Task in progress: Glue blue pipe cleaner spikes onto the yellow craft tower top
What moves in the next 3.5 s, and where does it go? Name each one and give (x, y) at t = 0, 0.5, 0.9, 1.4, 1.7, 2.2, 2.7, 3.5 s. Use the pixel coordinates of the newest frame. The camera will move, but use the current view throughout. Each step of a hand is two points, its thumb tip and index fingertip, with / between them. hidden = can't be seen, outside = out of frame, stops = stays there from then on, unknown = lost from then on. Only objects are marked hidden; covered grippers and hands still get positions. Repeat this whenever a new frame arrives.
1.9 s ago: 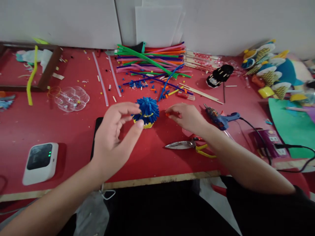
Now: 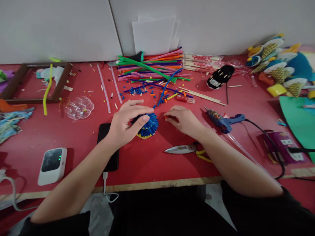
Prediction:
small orange bead: (166, 118) (167, 118) (167, 118) (168, 115) (169, 109) (171, 111) (156, 121) (152, 123)
yellow craft tower with blue spiky top: (146, 125) (146, 125) (146, 125) (146, 125) (145, 125) (144, 128) (150, 131) (150, 133)
left hand: (148, 116)/(154, 113) (139, 113)/(152, 107) (150, 116)/(156, 120) (144, 123)/(153, 114) (144, 122)/(147, 115) (147, 131)/(152, 115) (161, 141)/(155, 120) (145, 123)/(143, 118)
right hand: (166, 118)/(162, 119) (166, 118)/(161, 119) (167, 119)/(162, 119) (168, 116)/(165, 117) (168, 111)/(166, 109) (171, 114)/(169, 109) (154, 123)/(152, 121) (155, 125)/(147, 123)

